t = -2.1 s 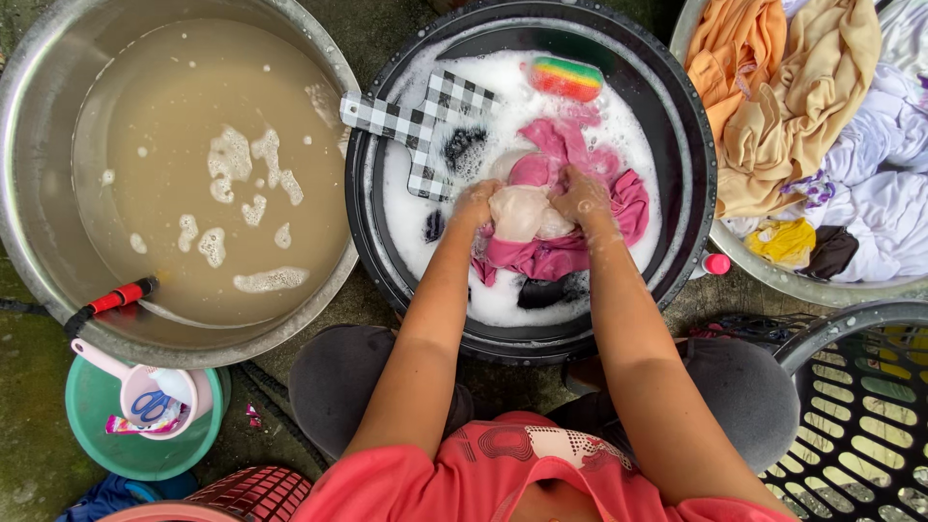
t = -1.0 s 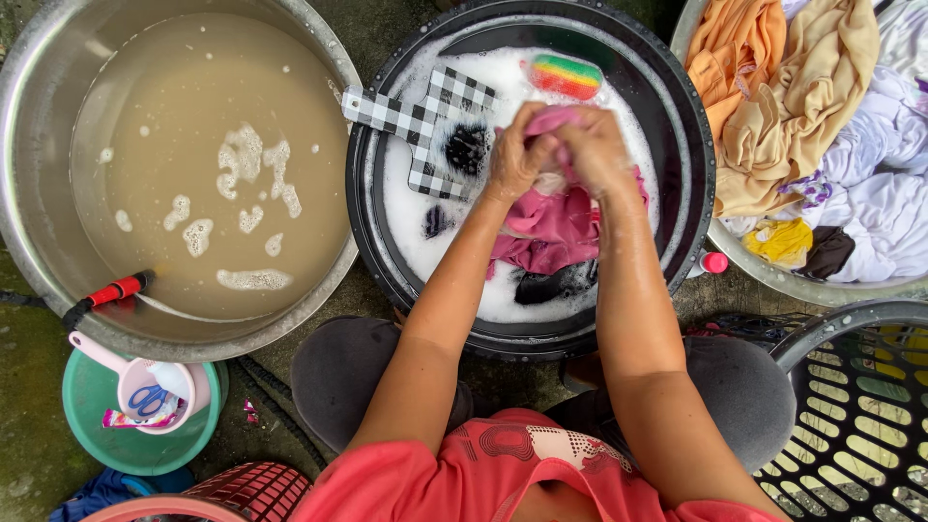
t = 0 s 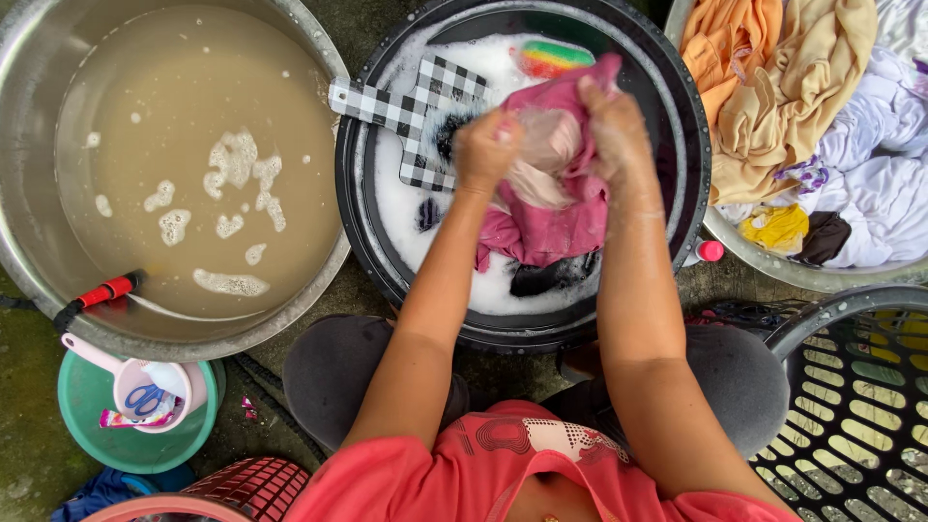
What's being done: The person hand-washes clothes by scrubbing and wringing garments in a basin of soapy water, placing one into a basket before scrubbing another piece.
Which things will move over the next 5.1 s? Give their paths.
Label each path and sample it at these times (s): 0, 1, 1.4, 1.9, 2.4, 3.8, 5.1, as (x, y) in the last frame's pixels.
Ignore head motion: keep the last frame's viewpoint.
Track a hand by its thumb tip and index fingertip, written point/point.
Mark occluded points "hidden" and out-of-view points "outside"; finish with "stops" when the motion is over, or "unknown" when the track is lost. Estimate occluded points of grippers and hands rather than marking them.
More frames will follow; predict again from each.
pink and cream garment: (551, 171) (548, 179) (598, 146) (550, 181) (582, 150) (525, 166) (548, 165)
left hand: (512, 118)/(509, 126) (588, 162)/(583, 128) (532, 175)/(528, 140) (542, 155)/(527, 129) (484, 103)/(468, 99) (392, 103)/(379, 105) (524, 88)/(512, 59)
right hand: (589, 86)/(576, 100) (555, 104)/(528, 116) (733, 34)/(708, 27) (567, 100)/(546, 107) (780, 48)/(765, 39) (654, 162)/(665, 169) (572, 82)/(561, 77)

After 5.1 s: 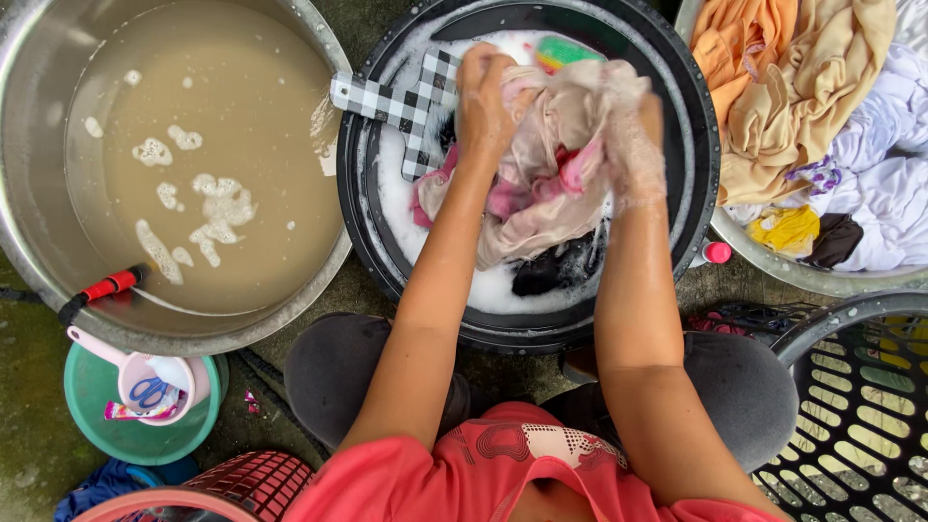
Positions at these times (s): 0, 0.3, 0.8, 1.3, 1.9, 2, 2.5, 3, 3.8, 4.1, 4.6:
pink and cream garment: (544, 167) (534, 158) (544, 178) (590, 142) (518, 182) (518, 174) (536, 193) (556, 152) (589, 126) (629, 118) (533, 168)
left hand: (519, 87)/(507, 57) (555, 172)/(528, 122) (567, 138)/(574, 131) (562, 128)/(566, 111) (584, 132)/(591, 113) (607, 157)/(602, 165) (546, 116)/(516, 98) (632, 179)/(612, 135) (523, 159)/(501, 136) (464, 111)/(488, 95) (564, 118)/(549, 62)
right hand: (566, 83)/(556, 77) (559, 151)/(562, 126) (561, 160)/(571, 149) (764, 34)/(737, 6) (583, 82)/(563, 101) (581, 87)/(568, 97) (533, 122)/(525, 121) (638, 60)/(613, 55) (738, 11)/(699, 15) (883, 3)/(829, 1) (579, 120)/(577, 122)

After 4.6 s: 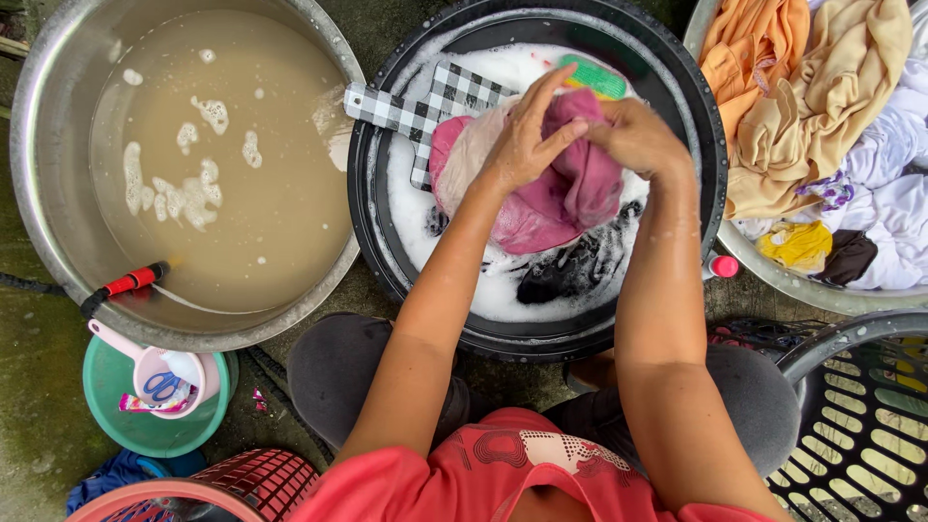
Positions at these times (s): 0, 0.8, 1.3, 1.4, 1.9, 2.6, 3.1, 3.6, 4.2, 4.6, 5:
pink and cream garment: (544, 174) (537, 176) (529, 188) (533, 194) (597, 141) (536, 160) (589, 147) (533, 138) (634, 97) (561, 152) (548, 133)
left hand: (575, 126)/(562, 71) (570, 110)/(552, 118) (509, 89)/(499, 97) (529, 99)/(506, 104) (587, 168)/(577, 135) (492, 102)/(479, 74) (582, 137)/(579, 115) (486, 102)/(477, 97) (567, 159)/(520, 111) (597, 161)/(584, 121) (532, 97)/(502, 72)
right hand: (590, 129)/(588, 131) (540, 117)/(542, 137) (521, 141)/(524, 138) (512, 161)/(509, 136) (641, 78)/(628, 65) (566, 128)/(571, 90) (654, 57)/(640, 60) (572, 92)/(587, 75) (706, 69)/(687, 28) (576, 90)/(571, 83) (643, 60)/(569, 54)

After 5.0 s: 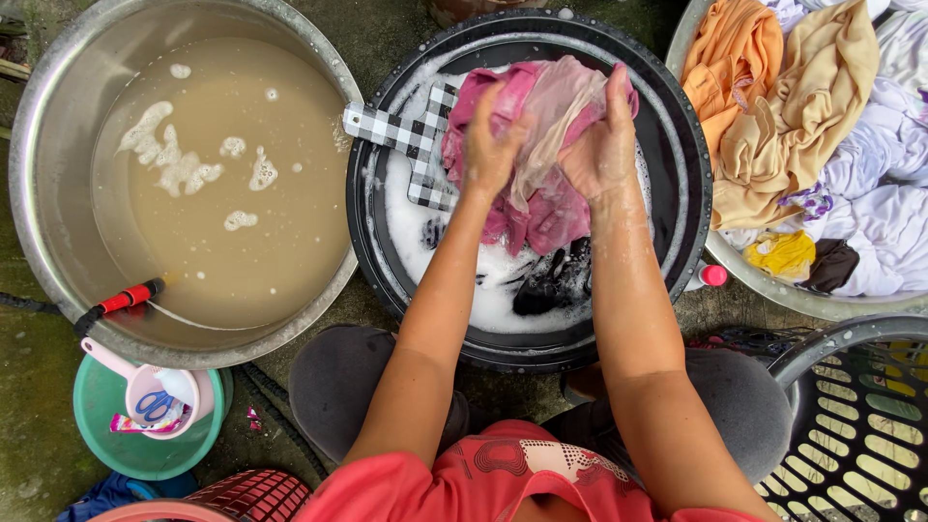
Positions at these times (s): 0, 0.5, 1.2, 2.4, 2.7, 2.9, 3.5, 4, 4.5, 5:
pink and cream garment: (539, 145) (523, 142) (571, 151) (553, 165) (542, 162) (541, 165) (553, 125) (551, 165) (559, 169) (554, 189)
left hand: (523, 112)/(495, 89) (357, 102)/(315, 80) (626, 218)/(608, 200) (629, 216)/(615, 188) (545, 148)/(530, 145) (606, 190)/(585, 172) (542, 172)/(500, 133) (602, 215)/(579, 152) (541, 236)/(538, 174) (536, 245)/(555, 205)
right hand: (627, 77)/(558, 71) (680, 79)/(655, 71) (610, 103)/(587, 108) (599, 130)/(578, 107) (556, 122)/(534, 126) (576, 118)/(558, 127) (755, 102)/(594, 66) (569, 125)/(562, 112) (620, 124)/(617, 116) (552, 225)/(565, 227)

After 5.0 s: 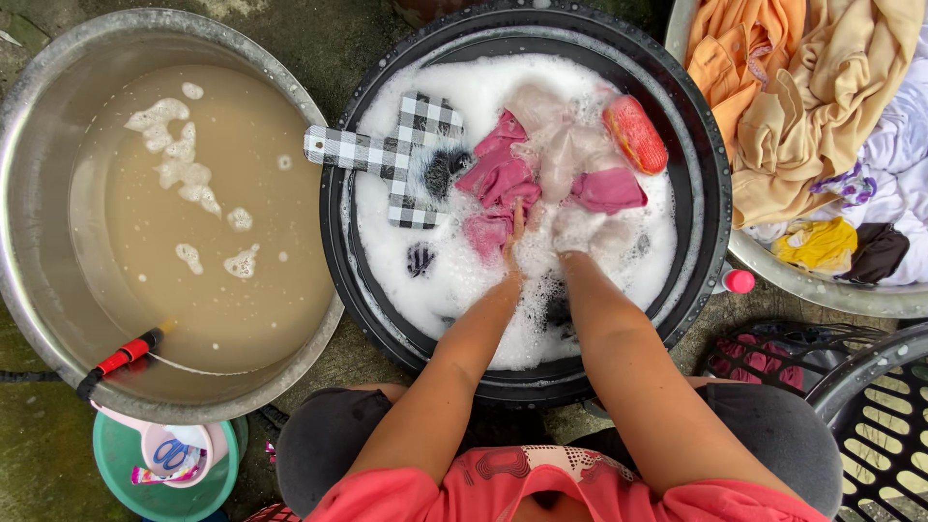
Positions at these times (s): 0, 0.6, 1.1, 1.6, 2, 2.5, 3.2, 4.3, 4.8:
pink and cream garment: (551, 181) (526, 173) (552, 147) (474, 193) (517, 170) (476, 183) (519, 161) (482, 169) (594, 96)
left hand: (538, 242)/(553, 198) (576, 195)/(499, 153) (484, 89)/(394, 38) (484, 131)/(427, 57) (441, 165)/(429, 87) (457, 130)/(458, 85) (544, 213)/(468, 71) (523, 179)/(468, 108) (547, 223)/(546, 184)
right hand: (552, 221)/(566, 221) (509, 116)/(516, 123) (683, 115)/(708, 141) (479, 252)/(572, 42) (490, 186)/(648, 26) (464, 228)/(554, 79) (494, 182)/(598, 41) (455, 202)/(476, 160) (559, 134)/(593, 82)

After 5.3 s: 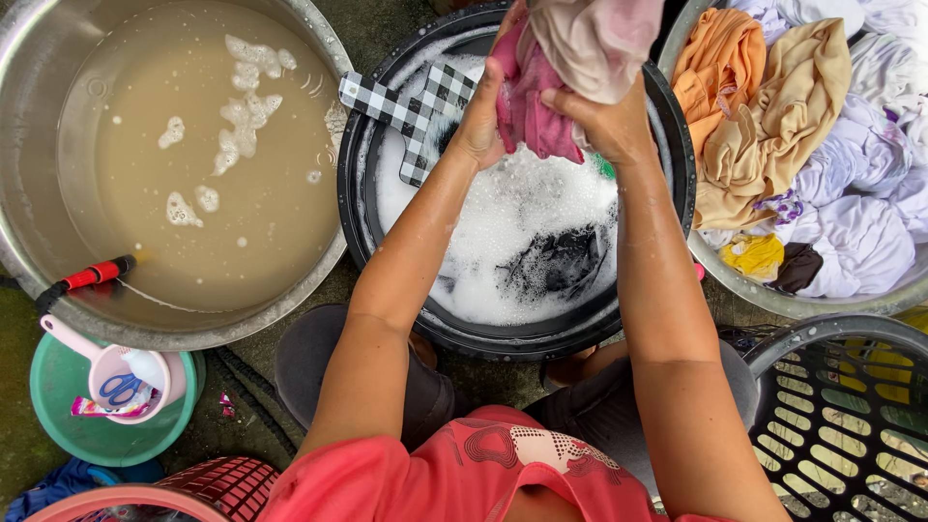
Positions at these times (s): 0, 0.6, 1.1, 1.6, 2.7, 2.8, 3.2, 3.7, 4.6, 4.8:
pink and cream garment: (573, 65) (530, 75) (509, 68) (669, 157) (787, 414) stops
dark striped garment: (443, 220) (443, 220) (443, 220) (443, 220) (443, 220) (443, 220) (443, 220) (466, 241) (543, 152) (529, 145)
left hand: (491, 65)/(525, 37) (478, 54)/(510, 42) (513, 82)/(523, 68) (661, 164)/(664, 133) (615, 194)/(624, 184) (541, 250)/(529, 230) (493, 287)/(479, 271) (490, 228)/(482, 216) (588, 158)/(580, 133) (570, 127)/(545, 128)
right hand: (543, 97)/(567, 41) (510, 102)/(533, 62) (537, 87)/(579, 29) (736, 194)/(826, 152) (638, 213)/(640, 201) (609, 211)/(610, 192) (547, 289)/(556, 279) (507, 282)/(510, 261) (572, 87)/(538, 86) (556, 116)/(535, 119)

